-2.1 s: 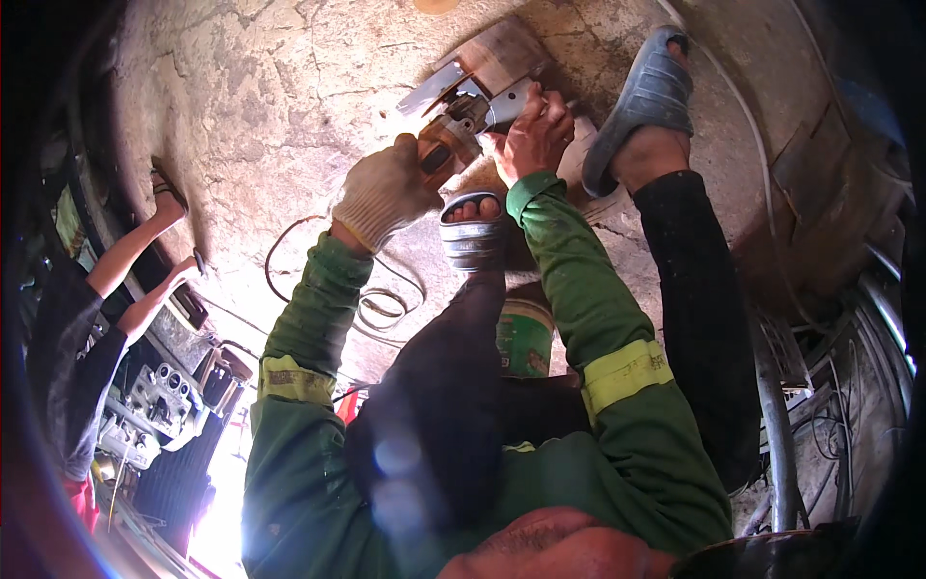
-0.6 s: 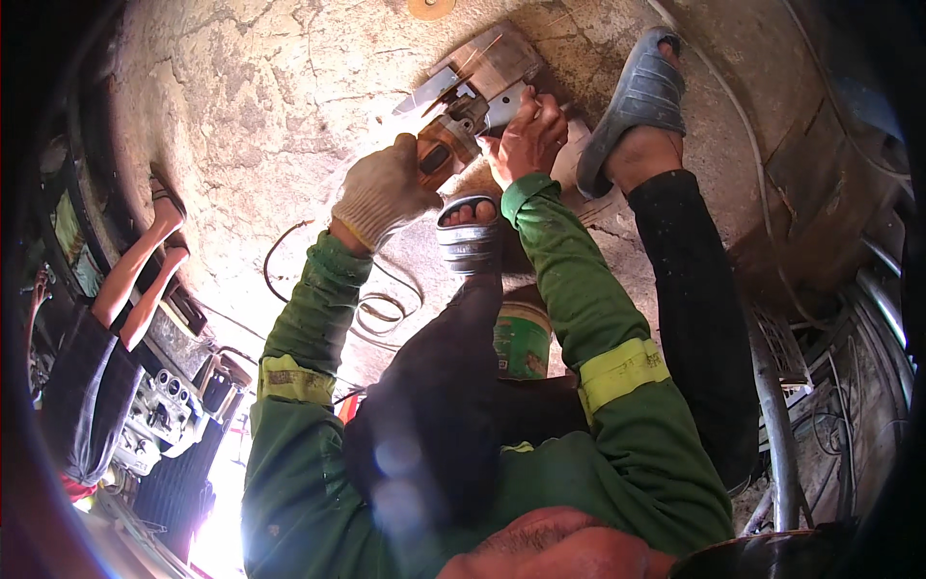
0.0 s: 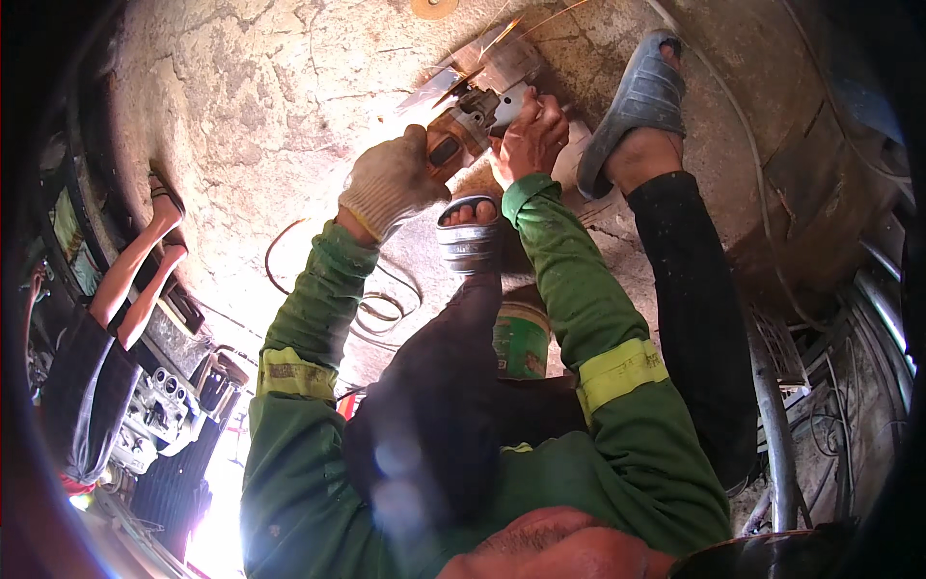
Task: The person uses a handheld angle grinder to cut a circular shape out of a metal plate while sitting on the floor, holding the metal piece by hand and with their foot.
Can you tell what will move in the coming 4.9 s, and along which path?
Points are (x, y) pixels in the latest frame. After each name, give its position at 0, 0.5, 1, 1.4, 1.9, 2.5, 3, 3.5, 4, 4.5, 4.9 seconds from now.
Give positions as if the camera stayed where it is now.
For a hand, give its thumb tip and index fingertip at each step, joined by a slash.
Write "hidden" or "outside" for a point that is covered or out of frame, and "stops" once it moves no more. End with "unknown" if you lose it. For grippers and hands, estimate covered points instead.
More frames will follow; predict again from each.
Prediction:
left hand: (445, 195)/(417, 145) (443, 184)/(414, 151) (434, 203)/(407, 154) (443, 187)/(414, 151) (433, 194)/(407, 157) (440, 197)/(415, 146) (439, 188)/(413, 150) (429, 198)/(404, 160) (435, 196)/(409, 152) (441, 188)/(414, 149) (437, 193)/(409, 156)

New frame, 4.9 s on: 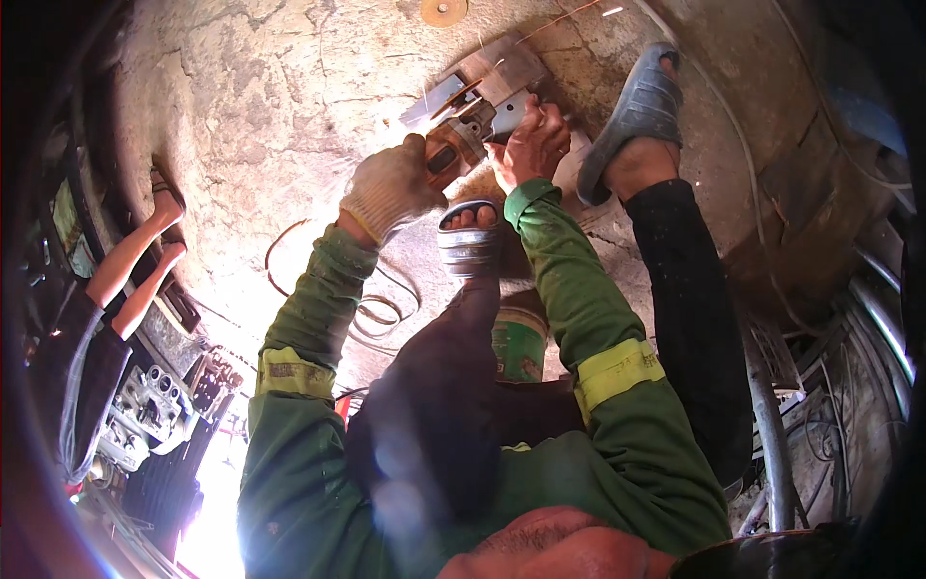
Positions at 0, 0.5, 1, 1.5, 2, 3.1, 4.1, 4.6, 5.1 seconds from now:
orange angle grinder: (449, 152) (378, 223) (399, 220) (422, 215) (415, 212) (431, 194) (436, 179) stops
left hand: (441, 196)/(414, 160) (407, 269)/(371, 220) (422, 255)/(388, 226) (447, 243)/(395, 198) (439, 249)/(400, 214) (434, 238)/(406, 193) (437, 224)/(411, 179) (438, 220)/(411, 177) (445, 217)/(413, 175)
right hand: (490, 145)/(534, 98) (502, 143)/(543, 99) (385, 257)/(389, 222) (413, 251)/(416, 207) (494, 161)/(526, 138) (489, 156)/(542, 105) stops

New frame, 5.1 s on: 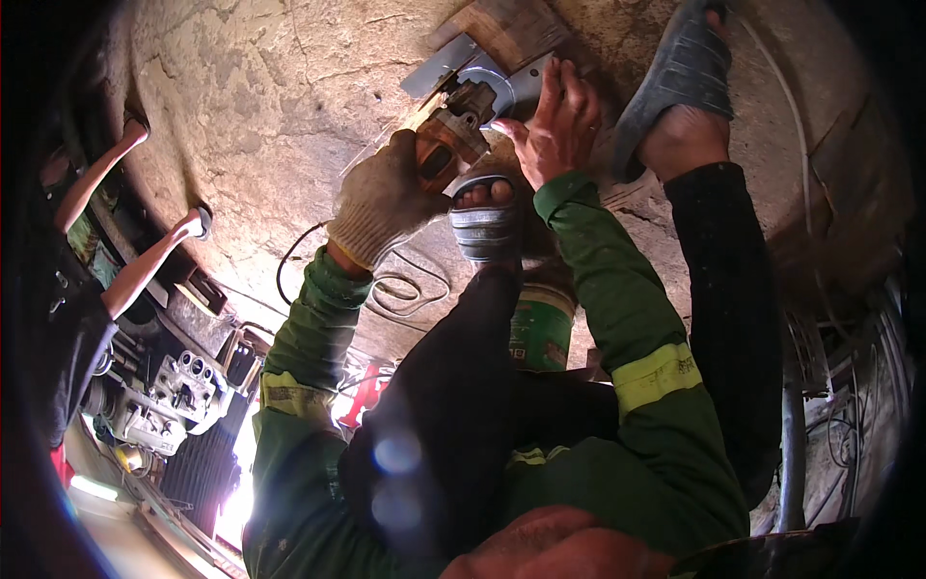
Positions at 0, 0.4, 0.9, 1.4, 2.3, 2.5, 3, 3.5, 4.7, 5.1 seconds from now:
orange angle grinder: (443, 149) (448, 143) (444, 144) (450, 139) (442, 145) (445, 142) (448, 138) (439, 146) (464, 124) (436, 152)
left hand: (452, 199)/(412, 153) (451, 197)/(420, 139) (445, 196)/(418, 144) (451, 191)/(421, 134) (447, 193)/(414, 146) (451, 188)/(417, 146) (450, 187)/(418, 143) (439, 198)/(411, 143) (454, 178)/(428, 130) (438, 207)/(404, 153)

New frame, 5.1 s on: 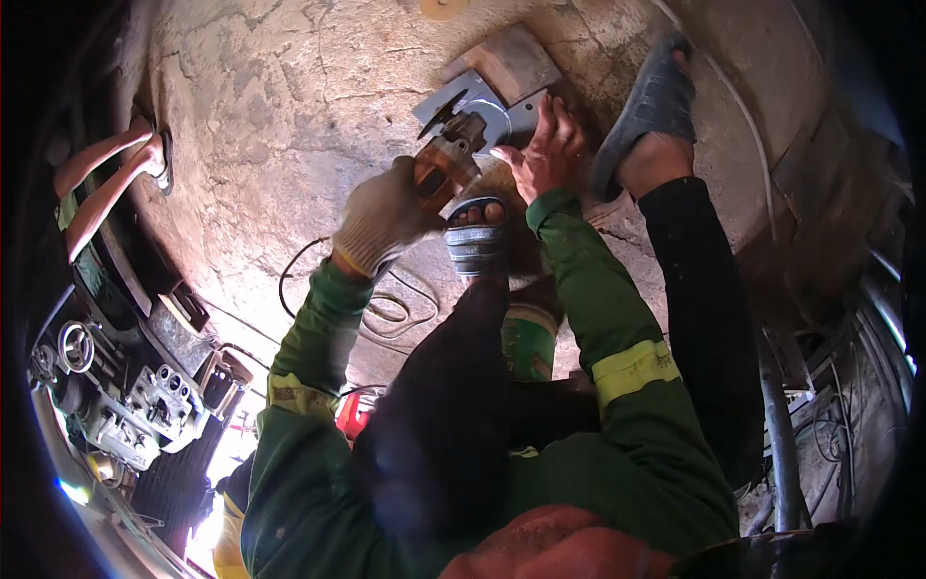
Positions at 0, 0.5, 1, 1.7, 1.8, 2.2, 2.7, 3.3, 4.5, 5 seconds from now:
orange angle grinder: (438, 174) (395, 212) (395, 227) (357, 176) (359, 179) (370, 179) (368, 185) (346, 201) stops
gray metal plate with marked circle: (482, 113) (479, 122) (479, 122) (493, 116) (491, 117) (499, 118) (480, 127) stops
left hand: (438, 223)/(410, 173) (423, 244)/(379, 220) (419, 259)/(387, 233) (385, 185)/(350, 180) (388, 184)/(351, 181) (396, 179)/(363, 182) (385, 189)/(343, 189) (177, 519)/(121, 470) (197, 451)/(169, 417) (203, 452)/(177, 420)
right hand: (497, 148)/(545, 97) (404, 217)/(404, 205) (389, 251)/(388, 219) (518, 135)/(572, 82) (520, 133)/(578, 83) (558, 126)/(568, 125) (583, 153)/(582, 138) (590, 149)/(591, 142) (589, 161)/(582, 152) (585, 157)/(584, 149)

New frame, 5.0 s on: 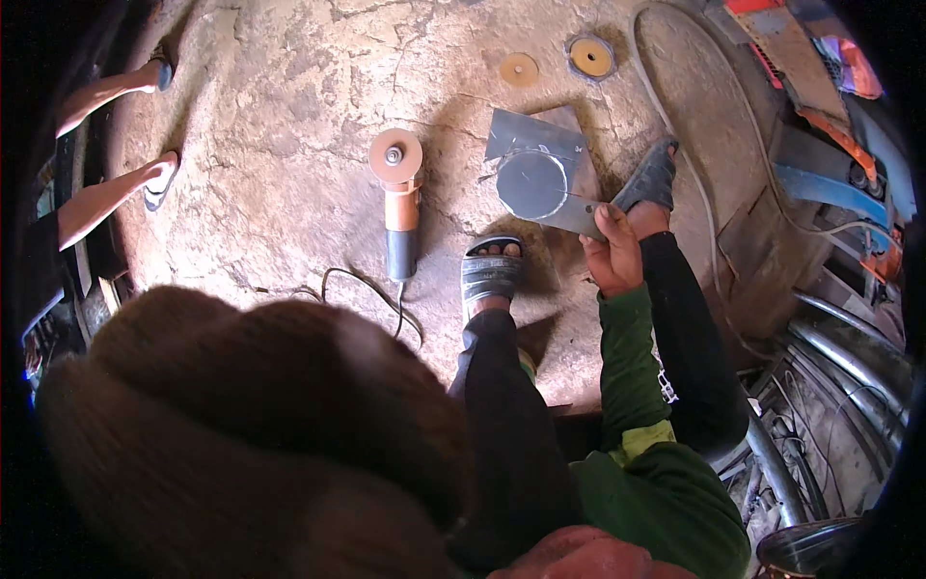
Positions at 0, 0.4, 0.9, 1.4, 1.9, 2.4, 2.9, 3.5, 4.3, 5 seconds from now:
gray metal plate with marked circle: (534, 178) (535, 176) (523, 185) (501, 170) (510, 184) (517, 182) (544, 91) (503, 85) (543, 186) (544, 188)
left hand: (229, 436)/(192, 378) (242, 463)/(202, 402) (339, 545)/(284, 463) (509, 233)/(503, 224) (521, 236)/(493, 223) (518, 238)/(496, 217) (545, 149)/(521, 131) (516, 126)/(498, 111) (541, 234)/(535, 223) (546, 238)/(540, 230)
right hand: (605, 212)/(602, 207) (602, 210)/(601, 204) (583, 213)/(576, 209) (512, 231)/(500, 225) (530, 227)/(517, 221) (519, 227)/(522, 226) (549, 146)/(545, 150) (625, 201)/(610, 186) (556, 226)/(538, 224) (544, 217)/(526, 222)

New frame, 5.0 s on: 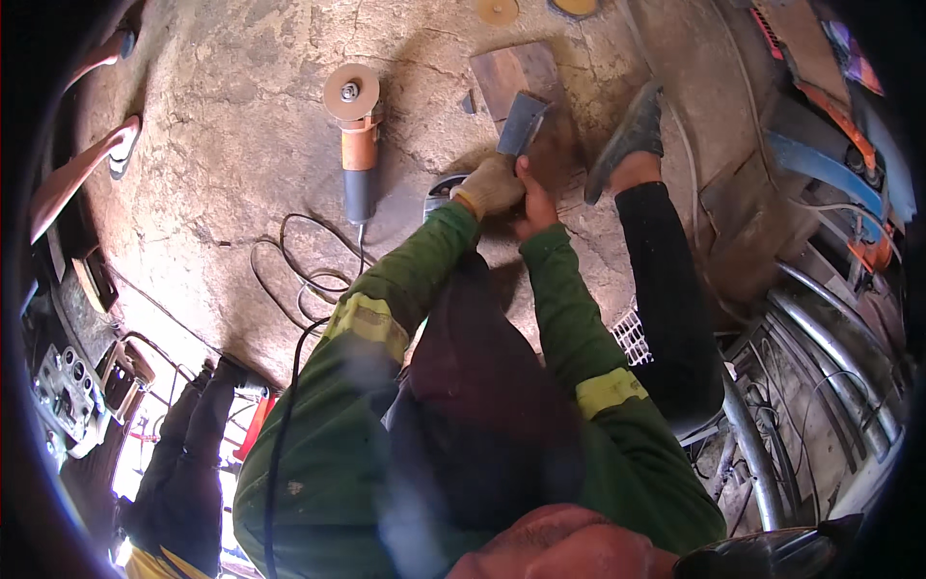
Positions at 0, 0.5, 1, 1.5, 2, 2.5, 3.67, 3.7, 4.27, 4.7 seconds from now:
left hand: (521, 181)/(515, 173) (498, 161)/(519, 167) (487, 158)/(491, 161) (485, 140)/(499, 153) (483, 155)/(479, 148) (496, 138)/(502, 150) (505, 145)/(490, 157) (504, 146)/(489, 156) (501, 134)/(492, 142) (508, 130)/(494, 126)
right hand: (519, 158)/(501, 163) (521, 176)/(498, 166) (499, 164)/(488, 164) (524, 167)/(497, 169) (476, 154)/(491, 173) (506, 157)/(506, 164) (519, 157)/(497, 163) (514, 159)/(493, 165) (477, 169)/(469, 172) (511, 188)/(512, 185)

